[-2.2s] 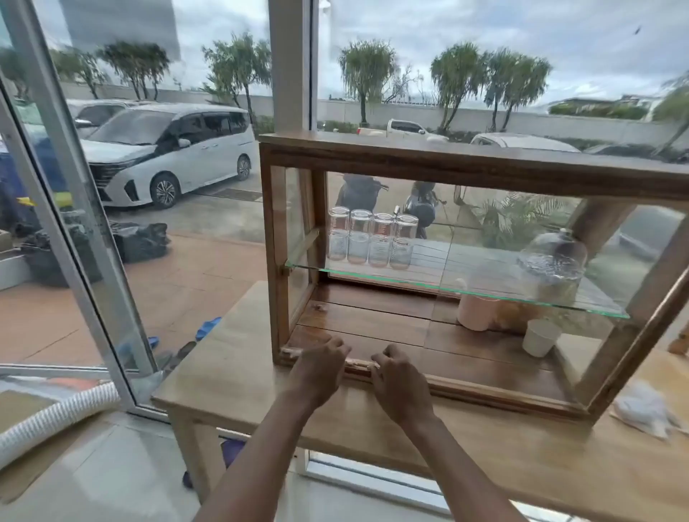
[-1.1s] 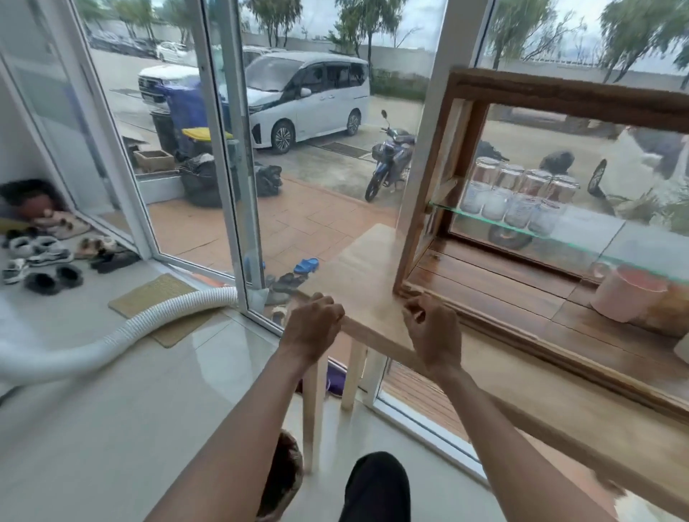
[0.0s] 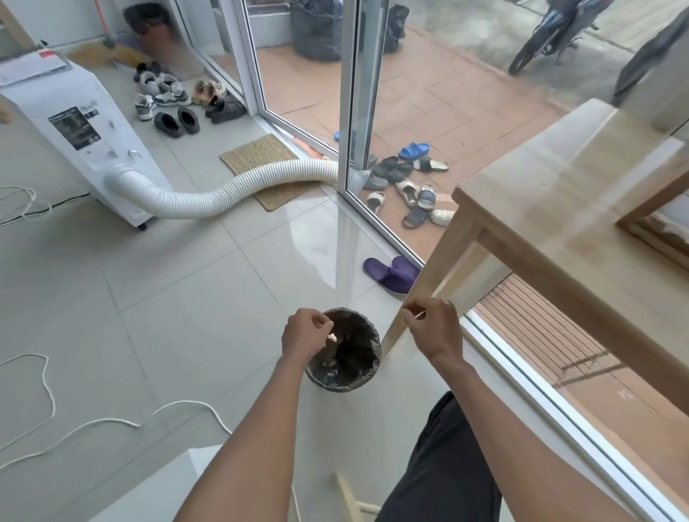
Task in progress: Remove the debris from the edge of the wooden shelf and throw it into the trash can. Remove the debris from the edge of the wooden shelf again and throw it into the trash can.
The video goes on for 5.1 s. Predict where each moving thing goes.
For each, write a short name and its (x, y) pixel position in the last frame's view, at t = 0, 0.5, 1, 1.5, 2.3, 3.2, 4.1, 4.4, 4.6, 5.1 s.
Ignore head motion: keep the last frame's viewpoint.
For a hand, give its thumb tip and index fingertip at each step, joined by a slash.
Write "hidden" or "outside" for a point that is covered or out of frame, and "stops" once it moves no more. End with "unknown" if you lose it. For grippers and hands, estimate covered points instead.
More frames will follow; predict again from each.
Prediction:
small pale debris sliver: (419, 314) (351, 322) hidden hidden hidden hidden hidden hidden hidden hidden
small white debris scrap: hidden hidden hidden hidden hidden outside (377, 206) (327, 268) (321, 297) (318, 320)
thin white debris sliver: hidden hidden hidden hidden hidden outside (459, 244) (394, 285) (384, 310) (370, 313)
left hand: (332, 324)/(331, 329) (298, 328)/(300, 333) (296, 299)/(292, 295) (390, 229)/(359, 166) (671, 234)/outside (671, 241)/(679, 249) (378, 239)/(376, 227) (337, 281)/(336, 271) (325, 303)/(327, 295) (320, 319)/(320, 315)
right hand: (405, 312)/(401, 314) (374, 303)/(367, 302) (389, 273)/(388, 264) (539, 221)/(587, 169) outside outside (454, 246)/(453, 236) (394, 288)/(391, 291) (381, 314)/(380, 314) (373, 311)/(373, 309)

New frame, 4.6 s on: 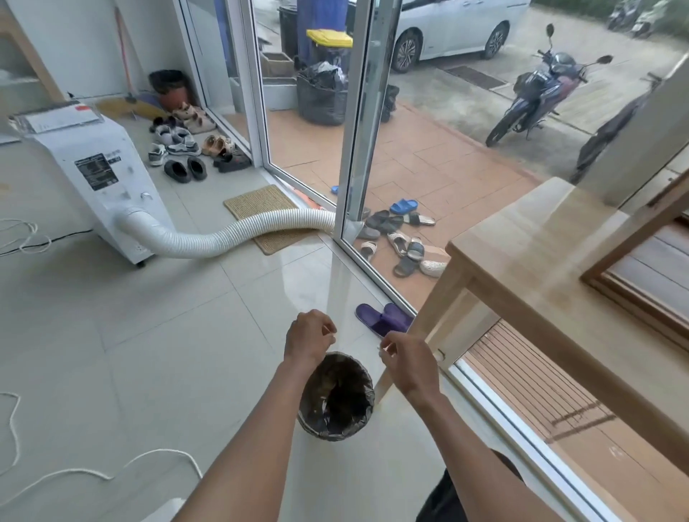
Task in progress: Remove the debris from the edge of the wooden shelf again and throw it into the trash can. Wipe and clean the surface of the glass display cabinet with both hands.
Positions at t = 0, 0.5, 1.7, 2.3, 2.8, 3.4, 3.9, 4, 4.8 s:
small white debris scrap: (328, 335) (322, 357) (348, 373) hidden hidden hidden hidden hidden hidden
thin white debris sliver: (385, 349) (371, 352) hidden hidden hidden hidden hidden hidden hidden
left hand: (332, 340)/(333, 333) (324, 356)/(324, 352) (346, 350)/(343, 348) (334, 356)/(328, 354) (366, 367)/(349, 321) outside outside outside outside
right hand: (383, 352)/(382, 352) (373, 350)/(374, 349) (403, 353)/(399, 353) (395, 357)/(399, 350) (437, 359)/(453, 328) outside unknown

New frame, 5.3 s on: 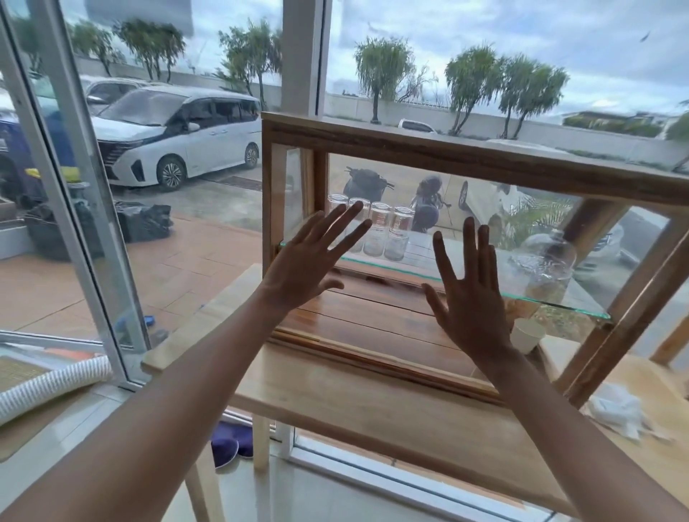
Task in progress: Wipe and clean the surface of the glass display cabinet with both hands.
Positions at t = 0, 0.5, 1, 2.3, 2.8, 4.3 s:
left hand: (344, 285)/(364, 217) (324, 282)/(339, 214) (369, 298)/(379, 211) (346, 288)/(358, 212) (374, 294)/(381, 209) (326, 286)/(336, 205)
right hand: (428, 281)/(444, 232) (402, 275)/(410, 230) (498, 269)/(525, 224) (534, 287)/(558, 240) (500, 275)/(515, 230) (442, 271)/(471, 214)

